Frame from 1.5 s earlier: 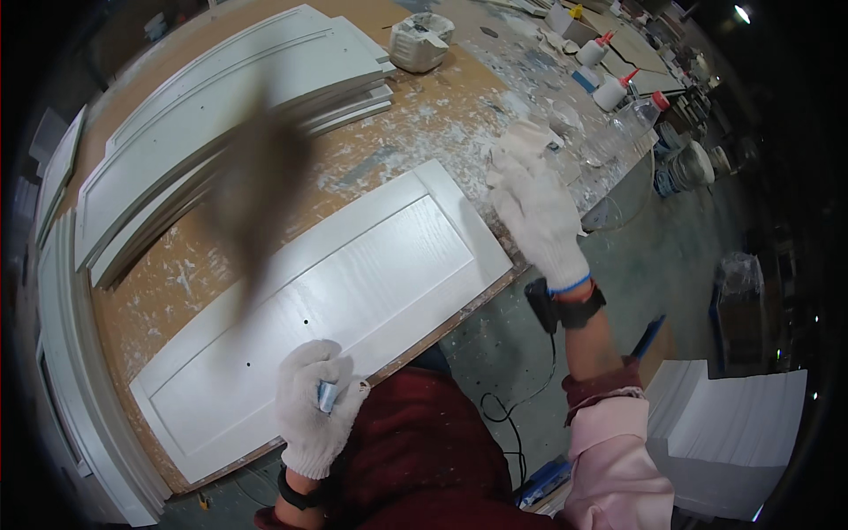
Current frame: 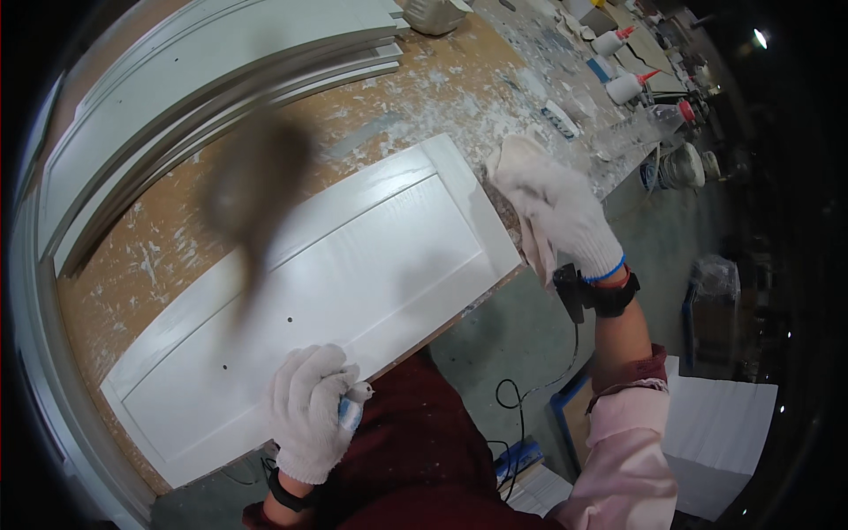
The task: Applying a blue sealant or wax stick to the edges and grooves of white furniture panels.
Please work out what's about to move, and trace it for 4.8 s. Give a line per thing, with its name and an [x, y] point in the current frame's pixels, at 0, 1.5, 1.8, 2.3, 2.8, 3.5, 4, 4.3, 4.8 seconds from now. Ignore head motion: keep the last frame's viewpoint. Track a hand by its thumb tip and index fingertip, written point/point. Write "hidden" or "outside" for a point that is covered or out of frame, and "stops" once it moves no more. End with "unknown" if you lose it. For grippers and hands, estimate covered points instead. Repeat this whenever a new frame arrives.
blue wax stick: [350, 412] [478, 179] [470, 174] [467, 171] [475, 167] [446, 133] [470, 120] [476, 166] [456, 161]
beige cloth rag: [519, 179] [542, 138] stops
left hand: [348, 384]/[342, 379] [372, 392]/[356, 341] [376, 390]/[358, 347] [376, 390]/[358, 351] [378, 391]/[359, 352] [376, 390]/[358, 351] [377, 388]/[361, 350] [373, 387]/[359, 347] [371, 387]/[358, 342]
right hand: [513, 199]/[501, 180] [470, 186]/[478, 168] [451, 171]/[467, 169] [451, 170]/[466, 166] [459, 171]/[469, 166] [436, 138]/[434, 123] [455, 127]/[454, 119] [460, 167]/[464, 153] [447, 172]/[451, 152]

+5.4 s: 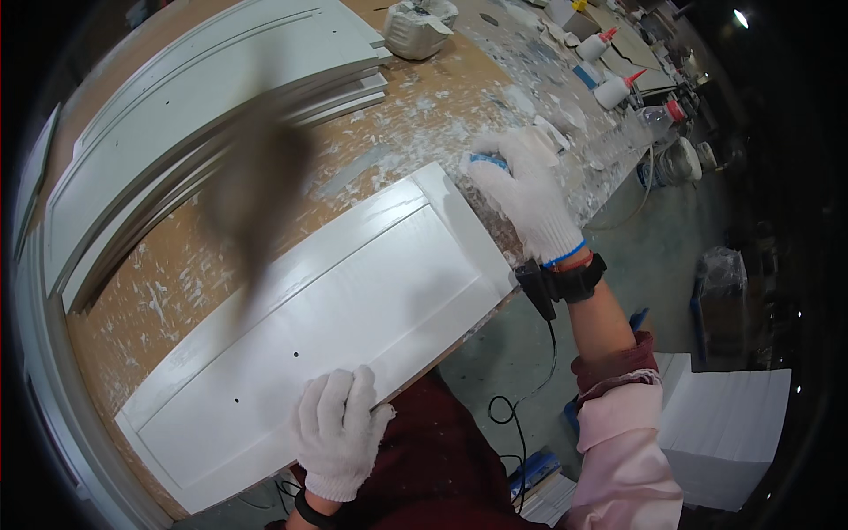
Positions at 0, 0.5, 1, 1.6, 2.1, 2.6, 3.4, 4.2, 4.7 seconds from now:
blue wax stick: [486, 162] [453, 140] [445, 143] [479, 136] [534, 300] [516, 311] hidden hidden hidden
left hand: [374, 412]/[361, 373] [376, 412]/[356, 377] [372, 414]/[357, 376] [376, 411]/[359, 375] [340, 432]/[320, 393] [294, 445]/[265, 410] [297, 438]/[262, 408] stops
right hand: [473, 167]/[471, 150] [442, 147]/[438, 136] [437, 152]/[434, 136] [468, 147]/[463, 129] [519, 303]/[525, 279] [502, 307]/[510, 284] [486, 344]/[486, 298] [510, 318]/[505, 274] [509, 278]/[461, 239]

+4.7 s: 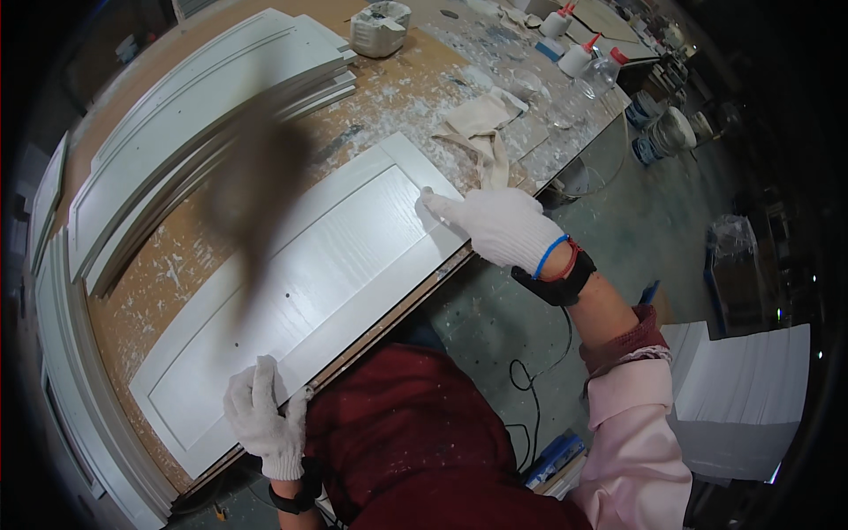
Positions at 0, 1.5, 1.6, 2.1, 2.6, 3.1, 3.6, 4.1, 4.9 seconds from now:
white panel with two holes: [297, 291] hidden hidden [298, 291] [289, 294] [243, 339] [246, 352] [237, 363] [237, 368]
blue wax stick: hidden [504, 220] [504, 223] [505, 228] [493, 227] [536, 192] [252, 246] [155, 319] [136, 344]
right hand: [478, 224]/[429, 195] [490, 223]/[492, 207] [490, 225]/[492, 212] [491, 228]/[493, 212] [482, 227]/[484, 209] [521, 196]/[519, 180] [255, 264]/[241, 234] [153, 341]/[157, 309] [136, 362]/[137, 336]

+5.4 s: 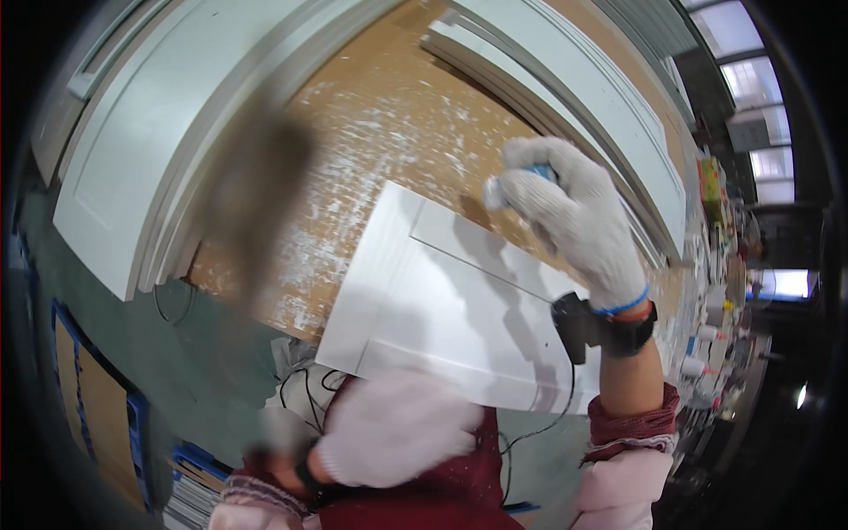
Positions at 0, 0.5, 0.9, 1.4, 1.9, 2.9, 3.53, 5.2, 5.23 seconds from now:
white panel with two holes: [477, 305] [535, 343] [555, 384] [447, 140] [234, 22] outside stops
white panel with long groove: [590, 93] [590, 93] [590, 93] [590, 93] [590, 93] [577, 111] [559, 159] [475, 319] [473, 319]
blue wax stick: [519, 183] [544, 439] [556, 444] [592, 414] [523, 397] [685, 254] [668, 300] [597, 397] [605, 401]
left hand: [458, 443]/[457, 418] [271, 305]/[287, 295] [350, 374]/[363, 372] [142, 415]/[137, 361] [91, 226]/[90, 195] [436, 8]/outside [425, 43]/[386, 63] [394, 361]/[434, 304] [381, 354]/[422, 296]
right hand: [517, 175]/[515, 164] [542, 450]/[531, 422] [563, 461]/[550, 422] [576, 431]/[585, 378] [518, 405]/[509, 381] [677, 256]/[681, 250] [669, 299]/[668, 294] [583, 396]/[600, 383] [590, 397]/[608, 385]

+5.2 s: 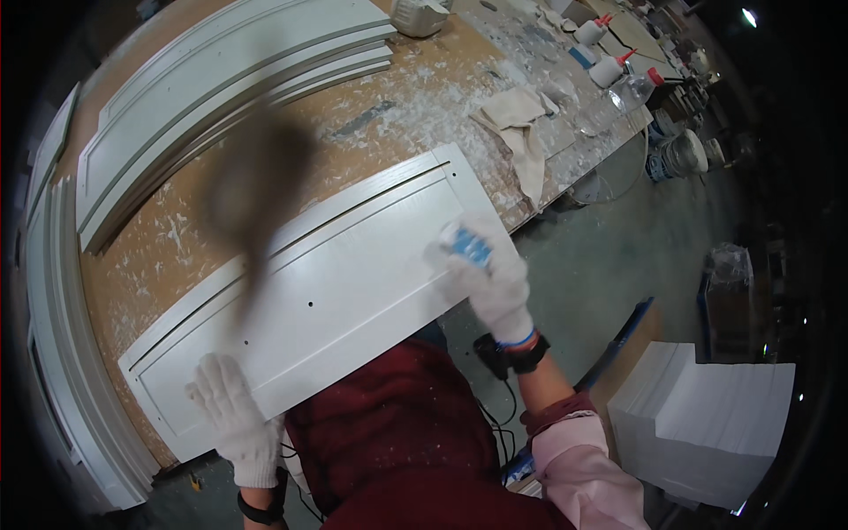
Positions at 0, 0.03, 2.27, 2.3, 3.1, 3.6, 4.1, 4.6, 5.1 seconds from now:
white panel with long groove: [315, 298] [319, 297] [281, 305] [282, 304] [311, 273] [311, 275] [279, 298] [244, 317] [213, 335]
blue wax stick: [466, 244] [486, 234] [311, 419] [311, 418] [311, 362] [273, 387] [173, 437] hidden hidden
thin metal scraper blade: [363, 119] [363, 119] [336, 110] [334, 109] [498, 210] [371, 314] [484, 230] hidden hidden
left hand: [277, 398]/[224, 357] [268, 401]/[215, 361] [316, 398]/[296, 389] [316, 398]/[296, 389] [320, 359]/[301, 343] [278, 380]/[259, 366] [175, 414]/[161, 410] [178, 430]/[171, 419] [185, 456]/[177, 447]
right hand: [443, 263]/[452, 228] [459, 251]/[468, 217] [371, 108]/[369, 102] [368, 109]/[366, 103] [516, 226]/[508, 198] [387, 323]/[404, 322] [499, 235]/[504, 232] [237, 421]/[245, 418] [222, 436]/[209, 424]

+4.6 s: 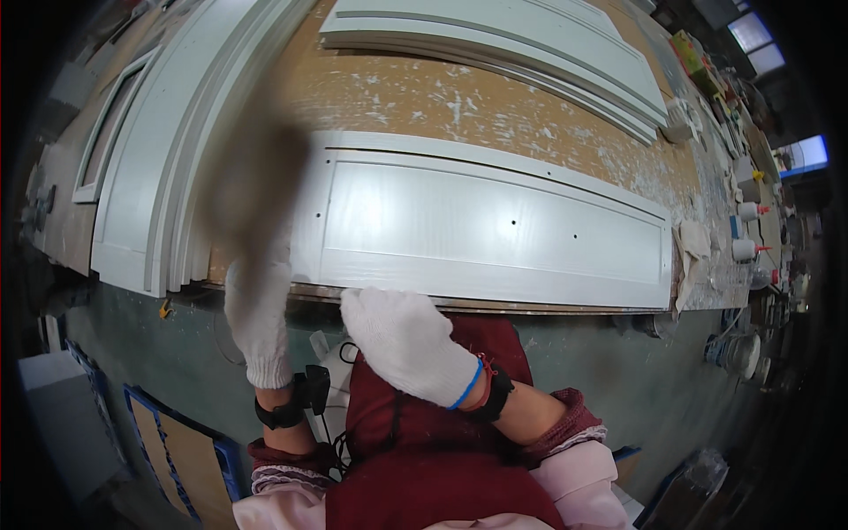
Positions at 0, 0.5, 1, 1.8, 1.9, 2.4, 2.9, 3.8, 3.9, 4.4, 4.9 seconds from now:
white panel with long groove: [497, 225] [456, 215] [456, 215] [440, 203] [438, 204] [459, 223] [460, 224] [460, 223] [458, 224] [444, 223] [427, 219]
blue wax stick: hidden hidden hidden [413, 321] [411, 319] [398, 339] [305, 322] [309, 325] [310, 324] [316, 323] [321, 319]
thin metal scraper blade: hidden hidden hidden [330, 123] [366, 103] [454, 138] [355, 198] hidden hidden hidden hidden
left hand: [269, 263]/[263, 248] [255, 294]/[247, 278] [249, 301]/[232, 283] [401, 296]/[396, 290] [400, 295]/[392, 288] [397, 321]/[387, 310] [337, 316]/[306, 291] [346, 321]/[315, 293] stops
right hand: [367, 302]/[378, 305] [338, 305]/[334, 284] [318, 291]/[319, 286] [352, 133]/[360, 131] [379, 113]/[387, 114] [468, 149]/[469, 147] [381, 211]/[380, 201] [361, 248]/[359, 235] [362, 255]/[358, 242] [332, 272]/[356, 236] [357, 250]/[363, 230]

